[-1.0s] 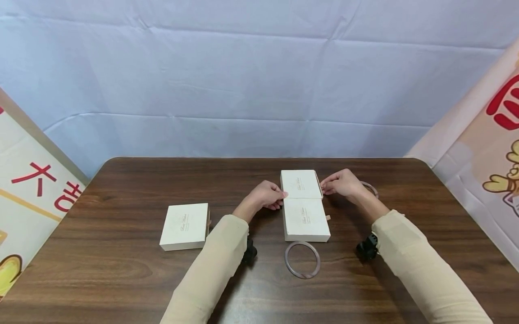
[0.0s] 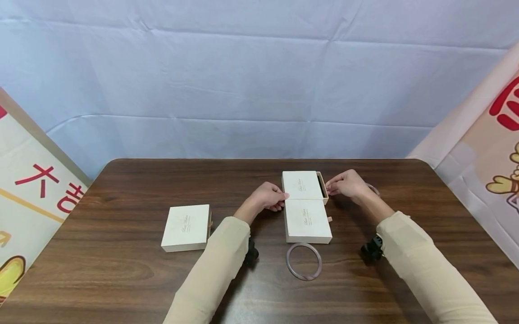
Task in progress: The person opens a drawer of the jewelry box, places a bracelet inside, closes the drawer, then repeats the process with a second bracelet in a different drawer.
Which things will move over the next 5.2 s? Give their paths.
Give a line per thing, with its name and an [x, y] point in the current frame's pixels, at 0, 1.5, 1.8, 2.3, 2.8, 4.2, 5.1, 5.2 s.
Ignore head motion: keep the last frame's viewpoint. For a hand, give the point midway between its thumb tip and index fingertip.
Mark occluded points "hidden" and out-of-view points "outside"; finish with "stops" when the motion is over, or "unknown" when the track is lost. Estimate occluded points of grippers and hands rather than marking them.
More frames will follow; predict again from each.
black-lined jewelry box drawer: [322, 186] [327, 186] [331, 186] stops
right hand: [333, 187] [346, 185] [353, 186] [359, 186] [359, 186] [378, 182] [382, 192] [381, 193]

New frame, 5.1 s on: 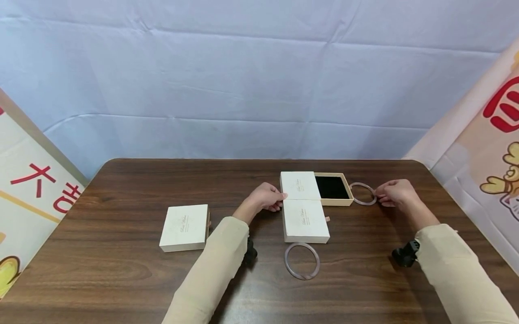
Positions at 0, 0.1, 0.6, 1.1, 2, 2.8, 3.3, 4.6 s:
pale purple bangle bracelet: [363, 193] [363, 193] [364, 196] [365, 198] [367, 192] [361, 183] [349, 182] [333, 186]
right hand: [379, 192] [378, 193] [379, 195] [380, 196] [385, 189] [377, 178] [367, 177] [351, 180]

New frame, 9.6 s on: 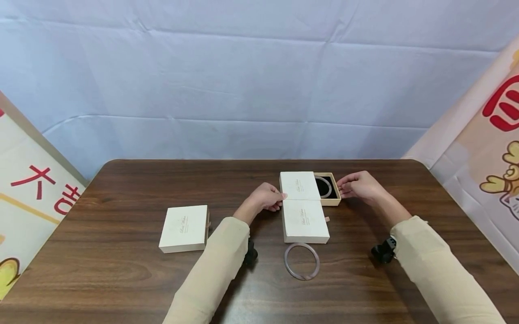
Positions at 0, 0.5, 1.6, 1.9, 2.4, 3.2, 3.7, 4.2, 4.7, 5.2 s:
right hand: [345, 186] [344, 187] [340, 185] [342, 185] [341, 184] [340, 185] [338, 186] [335, 187] [330, 188] [325, 188]

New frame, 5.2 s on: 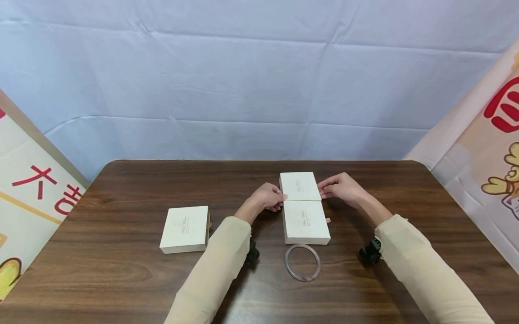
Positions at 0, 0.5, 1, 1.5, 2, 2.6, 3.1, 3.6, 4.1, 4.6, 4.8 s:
left hand: [291, 199] [291, 199] [290, 199] [290, 199] [287, 196] [279, 188] [265, 187] [253, 189] [233, 189] [200, 190] [189, 196]
right hand: [326, 189] [326, 189] [326, 188] [331, 181] [332, 178] [328, 181] [325, 184] [321, 189] [318, 193] [316, 197] [315, 198]

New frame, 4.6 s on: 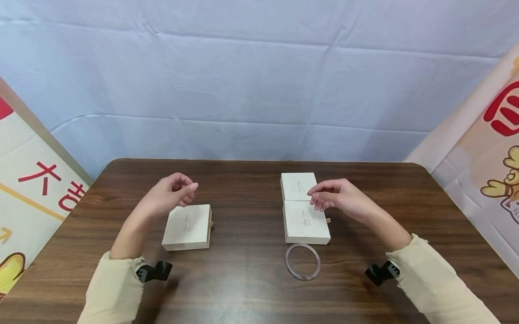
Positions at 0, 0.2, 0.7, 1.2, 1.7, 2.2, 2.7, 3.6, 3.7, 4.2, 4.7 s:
left hand: [202, 188] [191, 195] [175, 213] [176, 225] stops
right hand: [317, 196] [316, 198] [315, 201] [316, 203] [312, 206] [303, 203] [289, 203] [265, 208] [264, 209] [255, 211] [244, 217]

